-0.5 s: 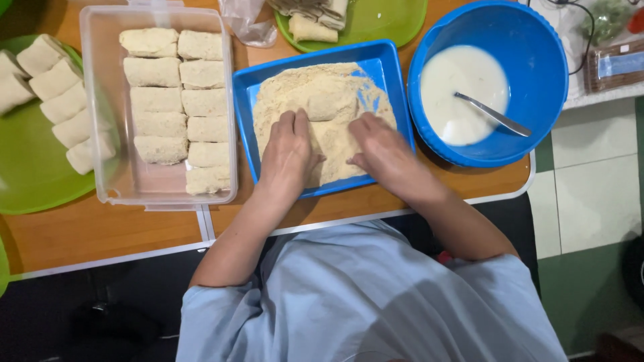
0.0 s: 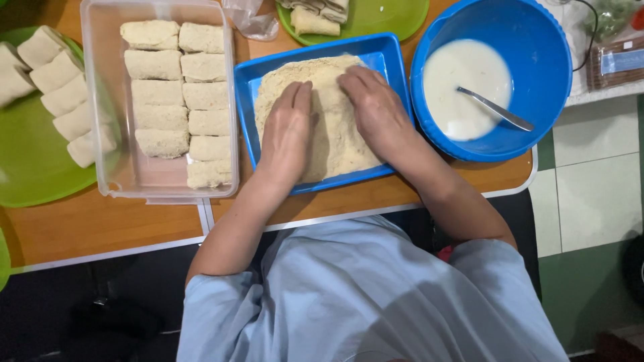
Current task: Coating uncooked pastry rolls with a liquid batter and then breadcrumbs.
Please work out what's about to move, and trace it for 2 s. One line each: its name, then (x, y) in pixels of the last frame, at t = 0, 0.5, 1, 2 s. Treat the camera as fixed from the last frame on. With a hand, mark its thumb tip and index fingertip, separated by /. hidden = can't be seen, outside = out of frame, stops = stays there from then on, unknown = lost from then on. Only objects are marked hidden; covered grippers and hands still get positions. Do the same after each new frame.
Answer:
breadcrumb-coated pastry roll: (330, 98) (330, 105) (337, 105) (306, 110)
left hand: (311, 116)/(307, 83) (324, 116)/(325, 80) (332, 119)/(326, 94) (313, 123)/(310, 98)
right hand: (355, 103)/(339, 81) (340, 121)/(336, 99) (333, 119)/(331, 94) (350, 116)/(347, 110)

